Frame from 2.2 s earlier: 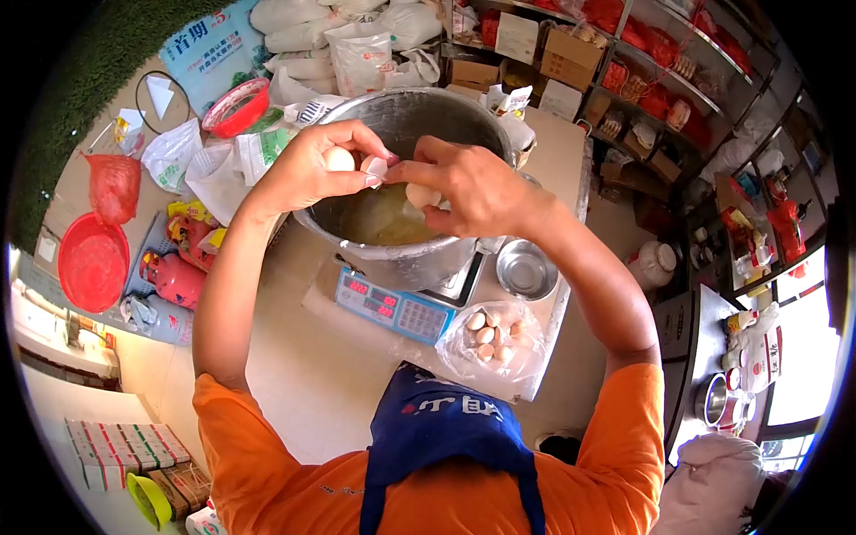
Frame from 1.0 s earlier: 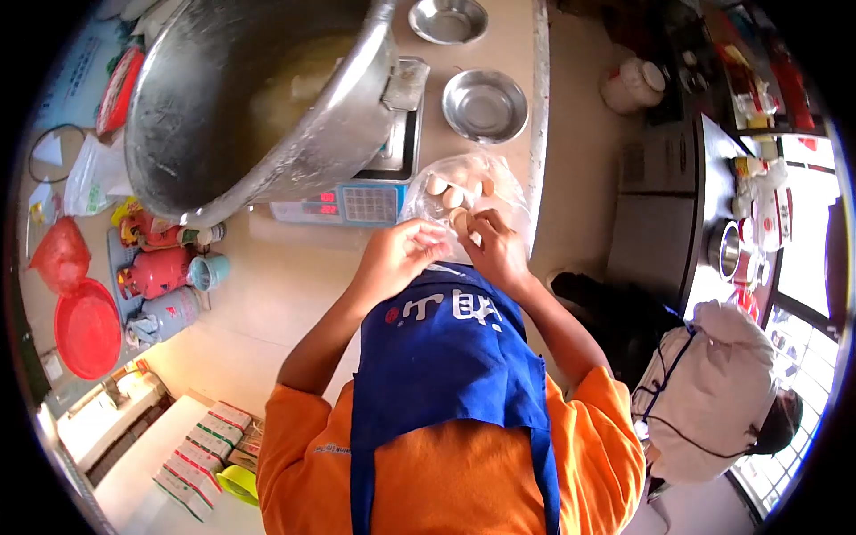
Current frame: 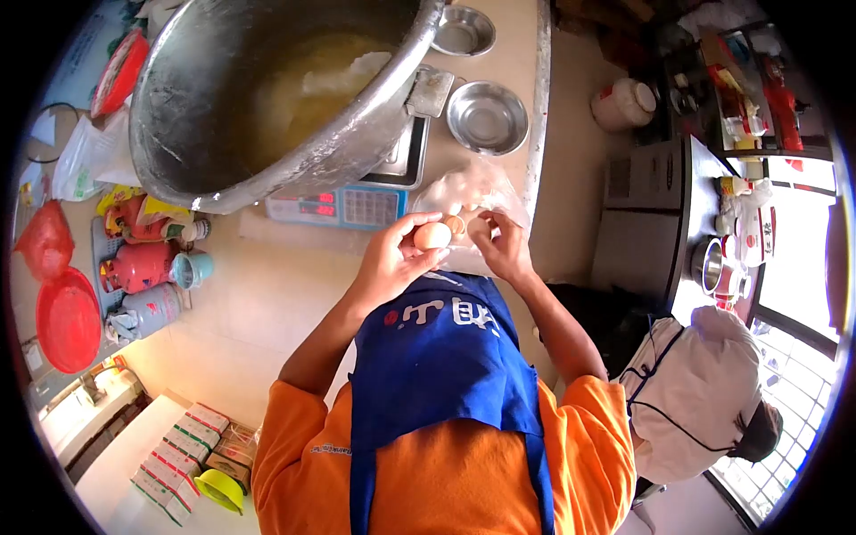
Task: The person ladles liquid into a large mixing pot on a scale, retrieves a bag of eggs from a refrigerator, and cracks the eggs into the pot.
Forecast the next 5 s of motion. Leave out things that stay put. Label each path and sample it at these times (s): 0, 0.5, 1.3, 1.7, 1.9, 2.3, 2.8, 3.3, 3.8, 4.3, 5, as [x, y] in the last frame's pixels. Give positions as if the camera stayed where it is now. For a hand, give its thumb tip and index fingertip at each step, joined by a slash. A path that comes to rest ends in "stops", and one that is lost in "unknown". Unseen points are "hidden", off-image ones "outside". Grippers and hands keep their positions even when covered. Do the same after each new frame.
clear plastic bag of eggs: [468, 201] [454, 227] stops
pale brown egg: [432, 235] [346, 156] [173, 121] [193, 97] [195, 90] [160, 92] [119, 99] [123, 93] [110, 113] [126, 137] [195, 63]
pale brown egg: [479, 229] [602, 169] [229, 62] [239, 46] [242, 40] [225, 45] [235, 76] [254, 31] outside outside outside
left hand: [442, 252]/[441, 221] [383, 211]/[340, 104] [211, 93]/[233, 46] [235, 70]/[231, 33] [234, 62]/[231, 28] [200, 69]/[213, 32] [162, 80]/[177, 20] [164, 68]/[165, 20] [147, 72]/[142, 35] [156, 102]/[149, 63] [205, 77]/outside
right hand: [486, 231]/[479, 220] [534, 250]/[617, 63] [211, 21]/[241, 74] [254, 57]/[244, 18] [259, 43]/[249, 13] [239, 35]/[230, 15] [295, 90]/[228, 84] [272, 44]/[219, 36] outside outside outside

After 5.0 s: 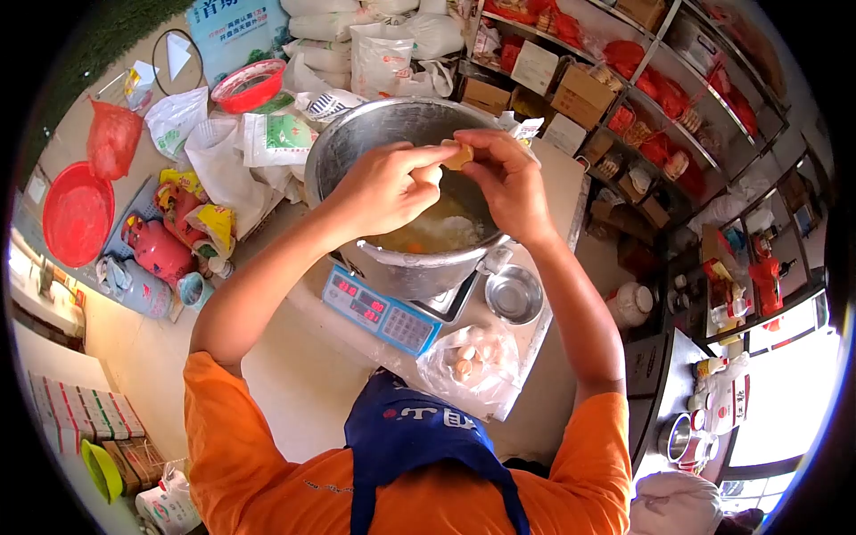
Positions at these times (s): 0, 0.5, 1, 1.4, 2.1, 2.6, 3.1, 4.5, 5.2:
pale brown egg: [427, 174] [430, 172] [427, 160] [431, 166] [426, 163] [428, 173] [379, 172] hidden hidden
left hand: [427, 185]/[454, 150] [429, 183]/[458, 152] [430, 169]/[445, 143] [431, 175]/[451, 160] [429, 173]/[445, 154] [427, 183]/[451, 169] [410, 173]/[428, 149] [454, 379]/[450, 369] [455, 346]/[454, 353]
right hand: [469, 166]/[464, 138] [469, 163]/[461, 135] [479, 156]/[466, 133] [473, 162]/[459, 139] [484, 166]/[465, 139] [484, 162]/[469, 139] [482, 163]/[475, 139] [462, 376]/[470, 365] [467, 358]/[470, 352]

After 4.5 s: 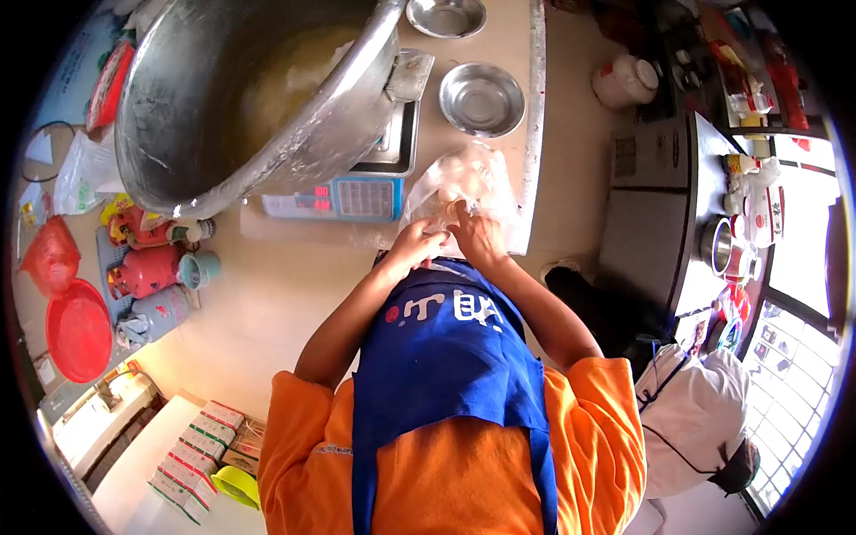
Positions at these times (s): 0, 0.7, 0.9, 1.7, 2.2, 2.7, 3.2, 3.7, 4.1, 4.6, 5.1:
pale brown egg: hidden hidden [410, 230] [417, 210] [202, 120] [143, 112] [118, 113] [84, 133] [87, 125] [87, 136] [116, 133]
pale brown egg: hidden hidden hidden [527, 192] outside [180, 51] [152, 52] [169, 103] [197, 69] [191, 122] [244, 10]
left hand: [444, 236]/[438, 220] [422, 203]/[428, 208] [406, 199]/[420, 205] [437, 237]/[414, 191] [192, 111]/[231, 11] [167, 76]/[180, 47] [132, 98]/[125, 53] [114, 107]/[113, 56] [117, 101]/[106, 59] [114, 112]/[115, 58] [107, 95]/[132, 61]
right hand: [453, 227]/[458, 209] [451, 203]/[451, 193] [438, 202]/[438, 188] [489, 222]/[497, 142] outside/[274, 20] [184, 62]/[177, 21] [201, 42]/[150, 33] [186, 117]/[131, 115] [213, 92]/[169, 76] [212, 149]/[171, 138] [241, 34]/outside

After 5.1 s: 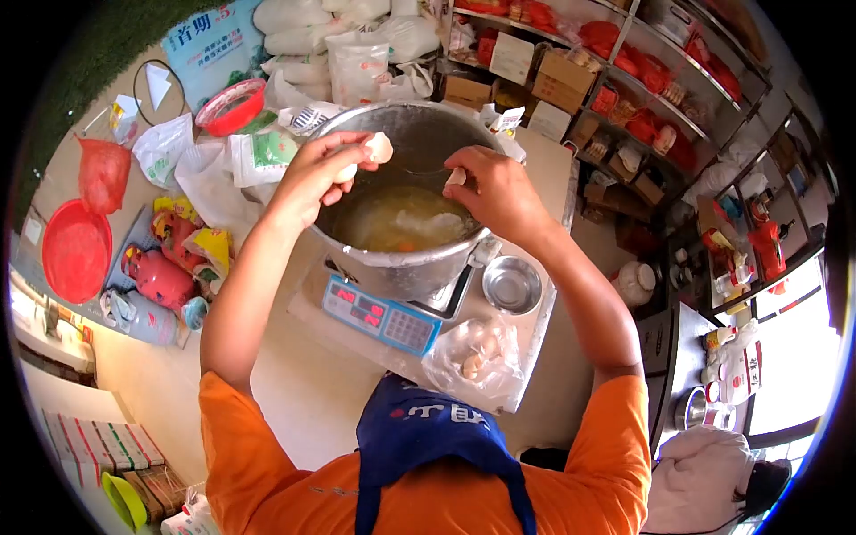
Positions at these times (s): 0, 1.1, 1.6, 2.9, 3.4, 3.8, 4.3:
clear plastic bag of eggs: [473, 356] [473, 356] [478, 344] [485, 342] [475, 353] stops
pale brown egg: [344, 171] hidden hidden [461, 347] [465, 292] [426, 205] [374, 190]
pale brown egg: [456, 178] [485, 372] hidden hidden hidden hidden hidden
pale brown egg: hidden hidden hidden hidden [549, 281] [460, 172] [419, 182]
left hand: [366, 150]/[373, 142] [468, 383]/[465, 375] [468, 372]/[465, 364] [468, 358]/[466, 337] [469, 318]/[471, 271] [437, 224]/[425, 190] [415, 192]/[422, 171]
right hand: [451, 189]/[455, 165] [486, 377]/[489, 372] [477, 360]/[485, 366] [490, 346]/[487, 338] [560, 295]/[553, 257] [461, 184]/[468, 150] [427, 162]/[414, 183]

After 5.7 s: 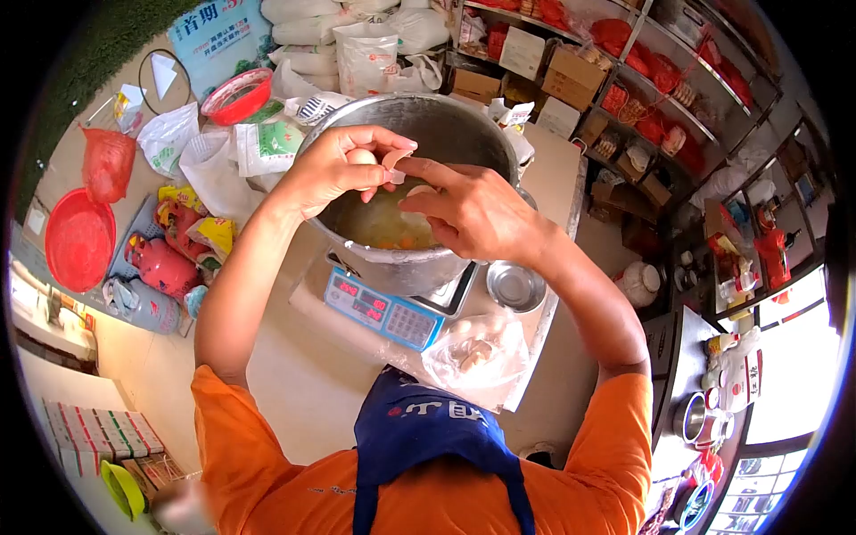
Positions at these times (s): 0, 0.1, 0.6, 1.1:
pale brown egg: [360, 159] [360, 160] [340, 148] [430, 219]
pale brown egg: [420, 195] [399, 167] [456, 171] [474, 178]
left hand: [386, 171]/[407, 148] [386, 174]/[409, 150] [375, 148]/[371, 125] [475, 177]/[464, 170]
right hand: [440, 223]/[419, 208] [448, 224]/[423, 213] [455, 179]/[450, 156] [480, 198]/[465, 161]

